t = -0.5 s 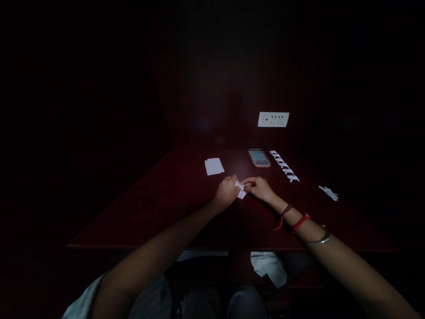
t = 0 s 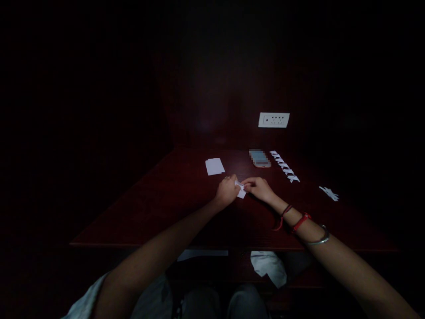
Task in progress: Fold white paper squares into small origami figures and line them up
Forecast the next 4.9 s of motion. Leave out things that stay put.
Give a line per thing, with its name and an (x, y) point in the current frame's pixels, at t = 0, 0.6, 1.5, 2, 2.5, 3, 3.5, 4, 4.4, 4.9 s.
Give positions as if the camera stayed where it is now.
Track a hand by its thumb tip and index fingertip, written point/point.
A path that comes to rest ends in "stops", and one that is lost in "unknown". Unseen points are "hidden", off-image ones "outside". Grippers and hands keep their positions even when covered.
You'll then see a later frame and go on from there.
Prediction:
small folded white paper: (241, 191) (239, 191) (239, 191) (239, 184) (240, 180) (239, 174) (243, 170) (242, 172) (242, 175) (241, 177)
left hand: (237, 186)/(237, 183) (233, 187)/(236, 185) (237, 187)/(236, 187) (239, 183)/(240, 180) (239, 182)/(240, 179) (239, 178)/(238, 175) (240, 178)/(242, 171) (242, 180)/(241, 174) stops
right hand: (247, 188)/(241, 185) (246, 188)/(241, 186) (244, 188)/(240, 185) (247, 183)/(243, 182) (247, 180)/(243, 179) stops

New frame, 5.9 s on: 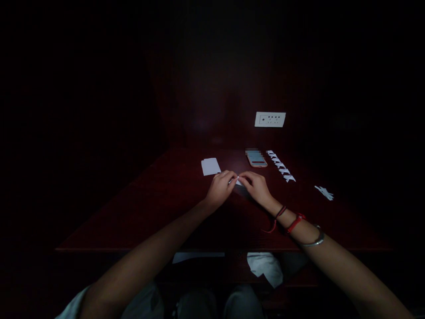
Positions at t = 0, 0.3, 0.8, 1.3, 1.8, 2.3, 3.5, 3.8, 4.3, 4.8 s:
small folded white paper: (238, 182) (238, 183) (238, 182) (235, 189) (237, 192) stops
left hand: (237, 180)/(238, 180) (237, 179)/(238, 179) (235, 178)/(235, 178) (233, 185)/(234, 183) (235, 193)/(237, 188) (235, 193)/(236, 192) (235, 194)/(240, 195) (232, 194)/(241, 196) (229, 197)/(241, 195) (229, 196)/(241, 194)
right hand: (241, 178)/(238, 179) (242, 178)/(239, 181) (244, 177)/(242, 176) (240, 187)/(238, 182) (241, 190)/(237, 189) (243, 192)/(240, 188) (245, 196)/(240, 199) (246, 198)/(239, 198) (247, 199)/(239, 194) (246, 200)/(241, 193)

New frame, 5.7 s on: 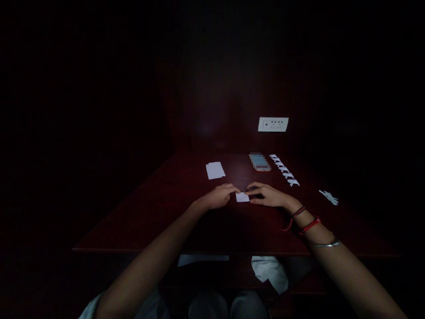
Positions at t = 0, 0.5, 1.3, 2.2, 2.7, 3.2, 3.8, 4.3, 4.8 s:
right hand: (253, 202)/(244, 195) (252, 202)/(243, 195) (247, 193)/(245, 193) (249, 190)/(248, 186) (251, 187)/(249, 184) (249, 198)/(244, 192) (248, 194)/(247, 195) (249, 190)/(249, 192) (249, 192)/(250, 193)

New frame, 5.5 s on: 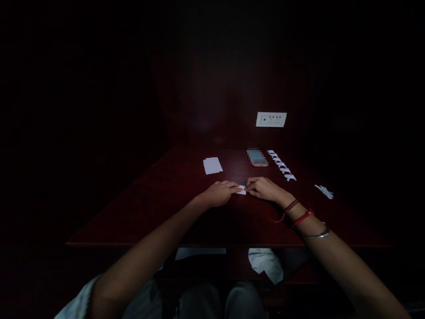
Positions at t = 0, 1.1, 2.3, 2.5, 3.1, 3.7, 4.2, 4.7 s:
right hand: (249, 191)/(245, 192) (250, 192)/(240, 191) (251, 183)/(245, 184) (249, 183)/(244, 183) (248, 187)/(245, 185) (248, 186)/(246, 184) (248, 187)/(245, 187) (250, 189)/(245, 192)

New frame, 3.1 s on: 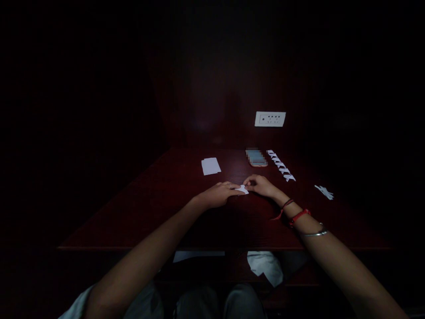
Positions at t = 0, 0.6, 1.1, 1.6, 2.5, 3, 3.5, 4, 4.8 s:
right hand: (247, 188)/(244, 186) (246, 187)/(245, 185) (247, 188)/(244, 189) (248, 191)/(244, 194) (251, 192)/(242, 192) (255, 192)/(249, 193) (252, 188)/(246, 184) (248, 192)/(245, 190) (246, 187)/(246, 190)

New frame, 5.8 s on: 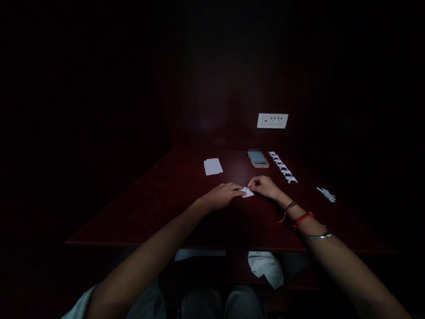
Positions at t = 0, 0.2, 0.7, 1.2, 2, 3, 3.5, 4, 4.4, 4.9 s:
right hand: (250, 187)/(250, 188) (250, 188)/(250, 188) (251, 187)/(248, 186) (252, 192)/(246, 193) (256, 187)/(250, 187) (250, 189)/(246, 188) (252, 189)/(249, 188) (253, 193)/(250, 193) stops

